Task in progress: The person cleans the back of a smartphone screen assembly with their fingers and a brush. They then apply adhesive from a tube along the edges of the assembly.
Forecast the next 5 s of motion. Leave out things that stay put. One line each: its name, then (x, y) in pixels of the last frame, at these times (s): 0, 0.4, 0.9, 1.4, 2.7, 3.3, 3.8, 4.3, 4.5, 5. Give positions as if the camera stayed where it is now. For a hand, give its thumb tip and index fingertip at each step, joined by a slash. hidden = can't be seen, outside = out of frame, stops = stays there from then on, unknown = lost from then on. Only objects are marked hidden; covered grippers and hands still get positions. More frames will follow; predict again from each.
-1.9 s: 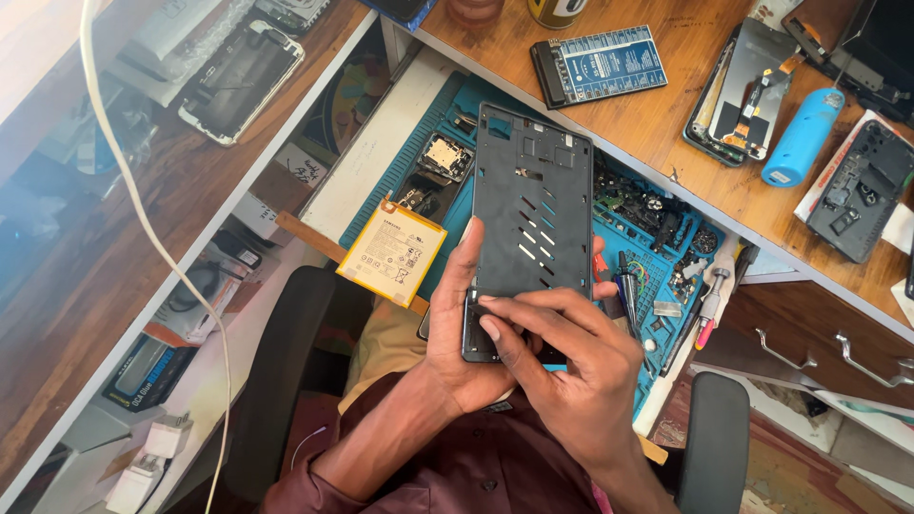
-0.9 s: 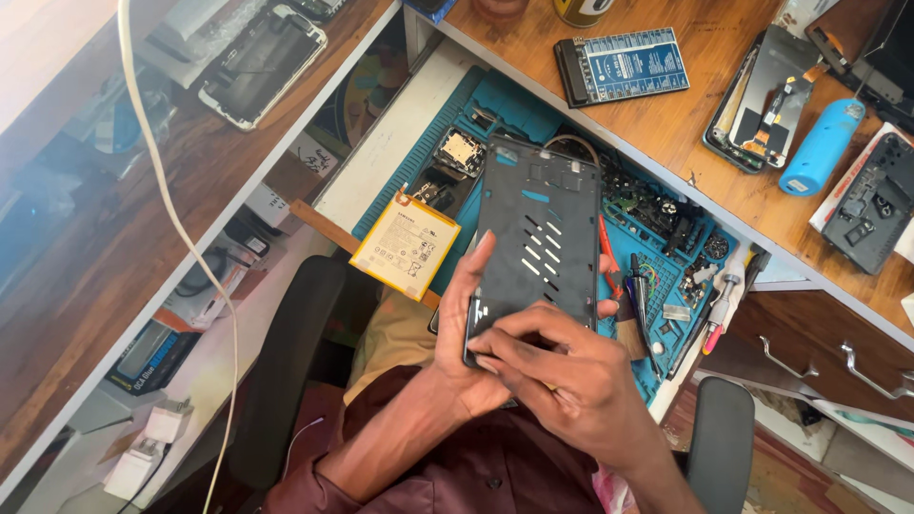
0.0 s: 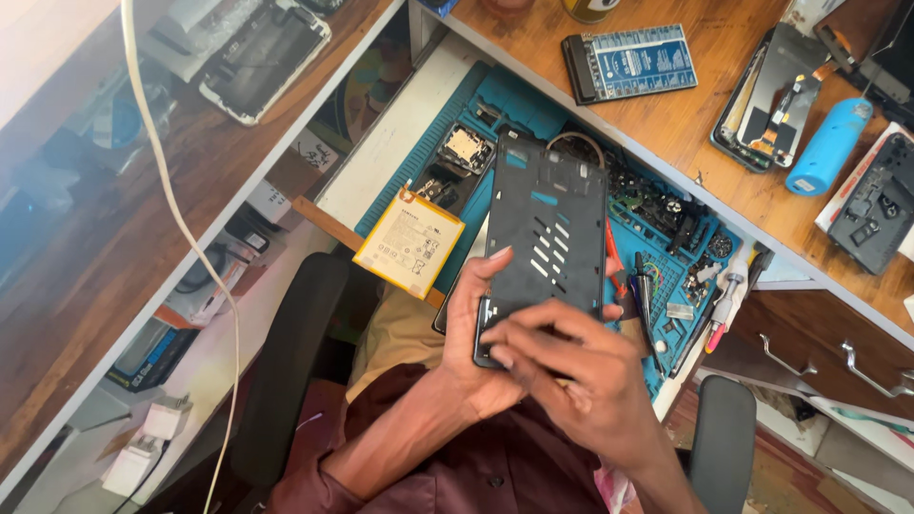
black tablet screen frame: (544, 257) (552, 250) (554, 250) (548, 265) (543, 262) (559, 278) (561, 274) (572, 261) (574, 255) (562, 224)
left hand: (496, 251)/(588, 254) (500, 252)/(595, 279) (501, 242)/(612, 260) (502, 263)/(588, 262) (497, 254)/(577, 260) (516, 265)/(521, 317) (525, 259)/(558, 288) (532, 266)/(593, 287) (523, 253)/(572, 277) (491, 217)/(617, 208)
right hand: (508, 355)/(500, 332) (505, 331)/(507, 306) (502, 330)/(507, 306) (502, 376)/(496, 351) (509, 375)/(500, 354) (542, 373)/(517, 362) (551, 363)/(533, 352) (548, 380)/(529, 357) (570, 367)/(554, 353) (778, 287)/(764, 284)

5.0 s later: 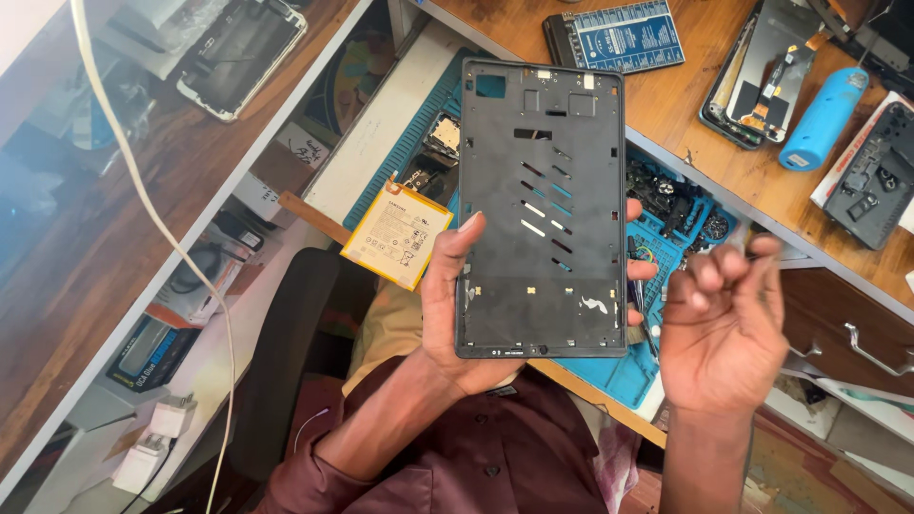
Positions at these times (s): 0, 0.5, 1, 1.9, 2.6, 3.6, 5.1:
black tablet screen frame: (543, 210) (553, 209) (472, 230) (546, 228) (602, 292) (554, 303) (527, 262)
orange-handled brush: (611, 258) (611, 258) (611, 258) (770, 272) (722, 387) (642, 318) (702, 287)
left hand: (469, 204)/(600, 191) (468, 225)/(608, 207) (470, 286)/(509, 241) (492, 205)/(582, 210) (542, 246)/(619, 276) (496, 259)/(576, 279) (484, 308)/(566, 275)
right hand: (770, 268)/(756, 266) (726, 281)/(690, 279) (563, 338)/(572, 322) (706, 279)/(722, 255) (639, 374)/(604, 357) (598, 299)/(585, 282) (653, 242)/(650, 212)

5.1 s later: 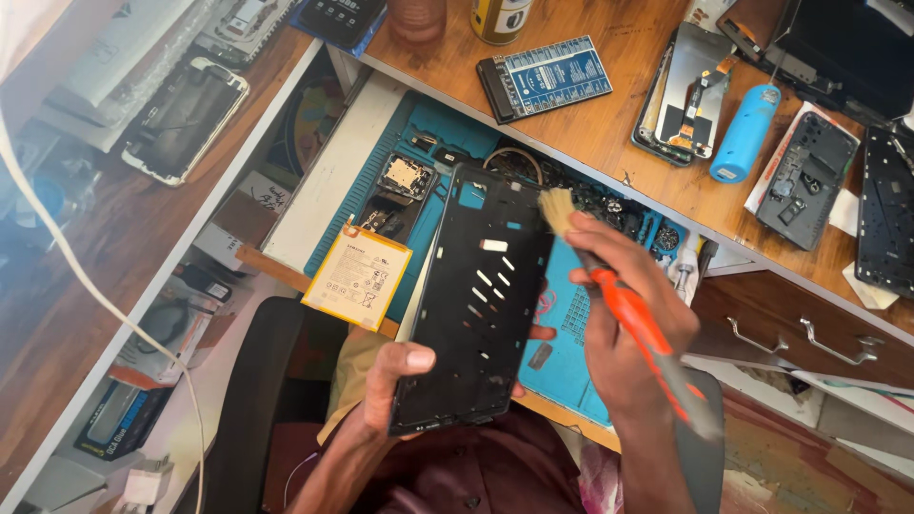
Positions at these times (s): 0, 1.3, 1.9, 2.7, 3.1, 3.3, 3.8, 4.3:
black tablet screen frame: (473, 297) (423, 267) (403, 261) (406, 238) (421, 241) (440, 249) (511, 213) (464, 207)
orange-handled brush: (631, 313) (571, 357) (572, 341) (685, 335) (596, 399) (608, 365) (645, 315) (609, 301)
left hand: (428, 350)/(516, 304) (362, 292)/(449, 243) (343, 269)/(434, 233) (334, 251)/(439, 205) (361, 267)/(449, 217) (400, 270)/(471, 227) (533, 290)/(399, 195) (483, 286)/(347, 202)
right hand: (589, 268)/(583, 239) (528, 361)/(505, 344) (548, 346)/(523, 337) (595, 317)/(587, 301) (497, 372)/(490, 361) (506, 390)/(511, 370) (552, 337)/(554, 333) (542, 335)/(555, 319)

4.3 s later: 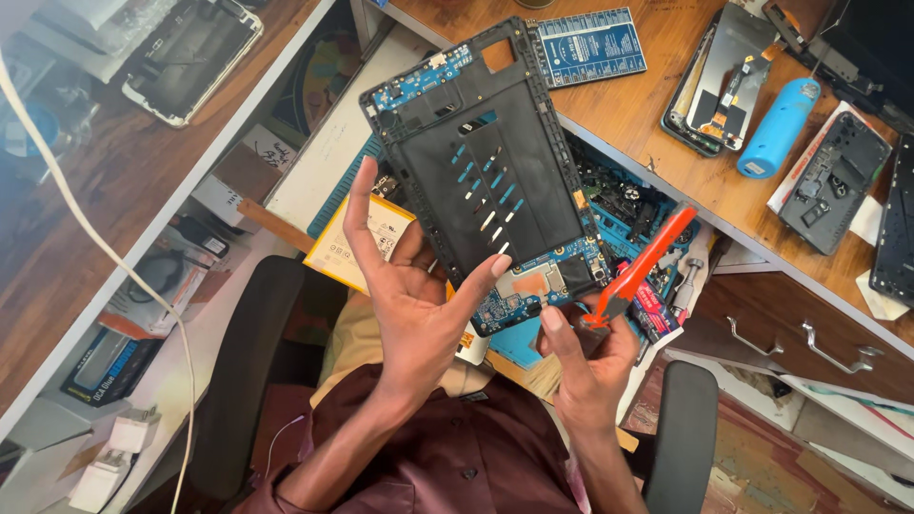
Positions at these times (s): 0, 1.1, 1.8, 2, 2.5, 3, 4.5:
black tablet screen frame: (486, 178) (463, 168) (465, 170) (465, 170) (482, 173) (473, 169) (455, 211)
orange-handled brush: (626, 287) (600, 279) (614, 281) (616, 282) (623, 288) (634, 281) (580, 405)
left hand: (502, 261)/(366, 162) (487, 269)/(357, 181) (492, 270)/(355, 181) (492, 270)/(355, 181) (501, 279)/(370, 188) (497, 276)/(355, 194) (410, 285)/(483, 206)
right hand: (553, 317)/(567, 303) (542, 307)/(553, 293) (551, 314)/(559, 294) (549, 317)/(561, 298) (553, 312)/(567, 301) (553, 303)/(573, 293) (474, 383)/(469, 354)

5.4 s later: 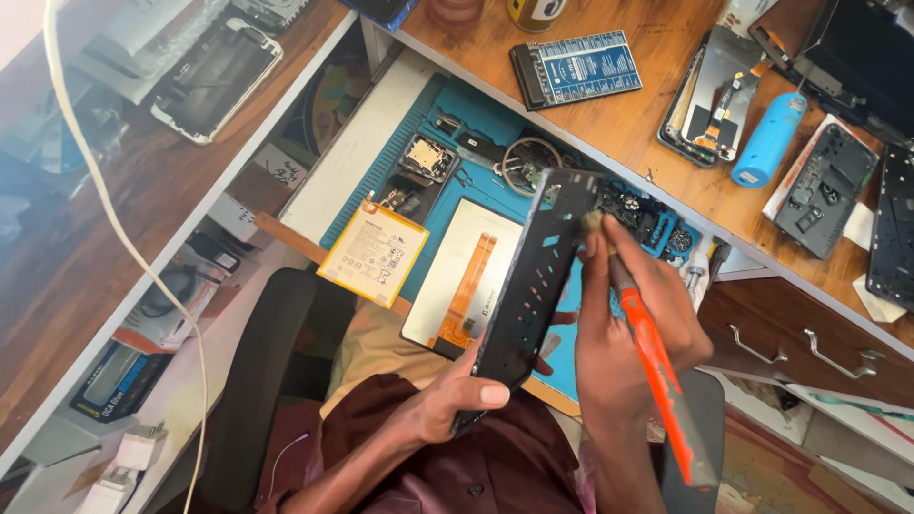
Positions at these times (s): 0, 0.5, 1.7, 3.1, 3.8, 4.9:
black tablet screen frame: (526, 297) (520, 303) hidden outside (645, 294) (607, 277)
orange-handled brush: (650, 350) (627, 334) (560, 314) (560, 314) hidden hidden
red, blue and black adhesive tube: (645, 311) (645, 311) (645, 311) (716, 298) (899, 290) (713, 324)
left hand: (498, 397)/(541, 324) (472, 377)/(547, 350) outside/(837, 467) outside (618, 313)/(594, 247) (600, 303)/(567, 255)
right hand: (591, 249)/(604, 236) (592, 237)/(614, 204) (600, 301)/(619, 305) (647, 297)/(676, 289) (733, 337)/(758, 261) (642, 344)/(626, 341)

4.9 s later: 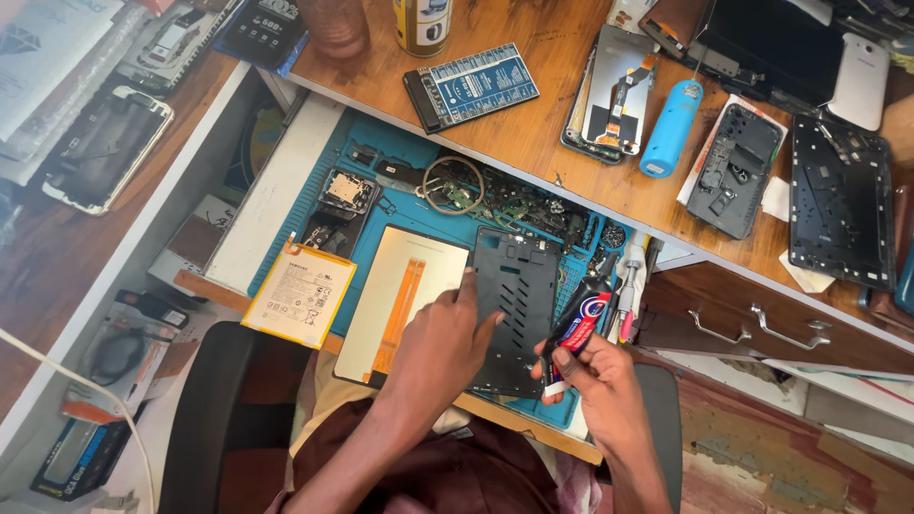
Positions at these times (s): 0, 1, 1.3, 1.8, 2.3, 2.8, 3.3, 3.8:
red, blue and black adhesive tube: (576, 331) (517, 322) (540, 341) (518, 332) (503, 336) (496, 338) (481, 333) (473, 337)
left hand: (497, 316)/(463, 273) (470, 367)/(448, 374) (468, 369)/(455, 365) (463, 362)/(446, 385) (459, 346)/(444, 356) (457, 351)/(436, 368) (456, 355)/(429, 377) (453, 366)/(427, 382)
right hand: (556, 348)/(543, 348) (489, 364)/(484, 354) (491, 368)/(491, 359) (482, 375)/(482, 366) (483, 362)/(470, 350) (485, 354)/(492, 336) (494, 361)/(487, 350) (481, 354)/(469, 360)

